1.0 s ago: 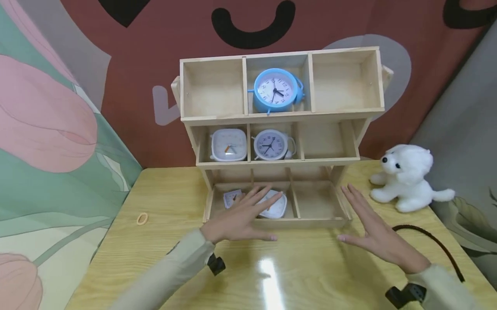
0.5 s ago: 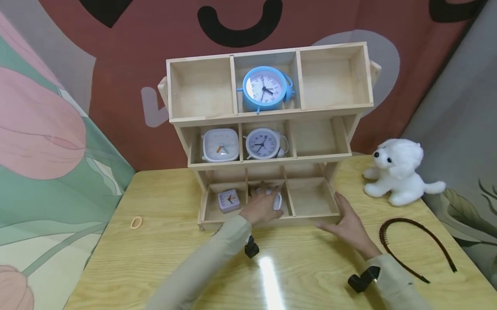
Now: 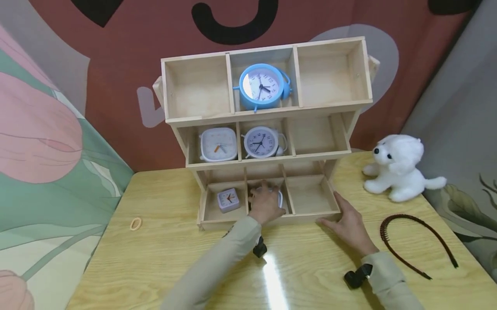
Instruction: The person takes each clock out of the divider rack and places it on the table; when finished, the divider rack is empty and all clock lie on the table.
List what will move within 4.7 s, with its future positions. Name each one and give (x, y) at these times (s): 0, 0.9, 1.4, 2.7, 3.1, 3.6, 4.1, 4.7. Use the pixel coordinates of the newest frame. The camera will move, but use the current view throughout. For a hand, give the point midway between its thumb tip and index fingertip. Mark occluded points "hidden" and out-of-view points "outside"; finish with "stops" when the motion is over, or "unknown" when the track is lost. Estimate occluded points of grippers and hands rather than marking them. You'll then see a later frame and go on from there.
white rounded square clock with pale hands: (275, 200) (273, 195) (303, 232) (315, 250) stops
small lavender square clock: (228, 200) (228, 200) (228, 200) (228, 200) (230, 200) (232, 200) (231, 201) (246, 210)
left hand: (283, 200) (285, 194) (318, 241) unknown

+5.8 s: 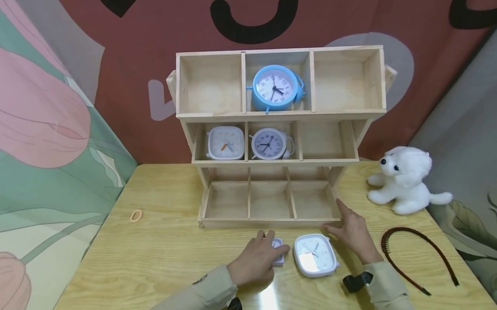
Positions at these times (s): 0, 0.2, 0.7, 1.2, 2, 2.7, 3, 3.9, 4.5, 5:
white twin-bell alarm clock: (270, 144) (270, 144) (270, 144) (279, 144) (279, 141) (279, 138) (277, 138) (275, 191) (236, 249) (234, 249)
left hand: (281, 260) (286, 244) (295, 162) (279, 143) (282, 141) (286, 131) (283, 131) (284, 184) (243, 253) (241, 256)

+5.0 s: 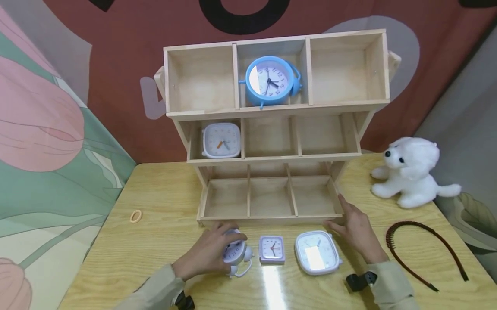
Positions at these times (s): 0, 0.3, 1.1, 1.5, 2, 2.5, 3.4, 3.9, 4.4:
white rounded square clock with orange hand: (221, 140) (221, 140) (230, 138) (230, 137) (227, 135) (232, 156) (179, 241) (188, 251) (189, 252)
left hand: (241, 256) (240, 225) (237, 135) (238, 137) (234, 128) (241, 156) (187, 237) (196, 251) (197, 251)

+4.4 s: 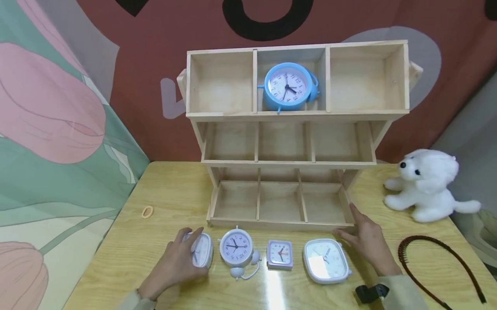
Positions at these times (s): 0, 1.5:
blue twin-bell alarm clock: (288, 86) (299, 85)
left hand: (207, 250) (310, 81)

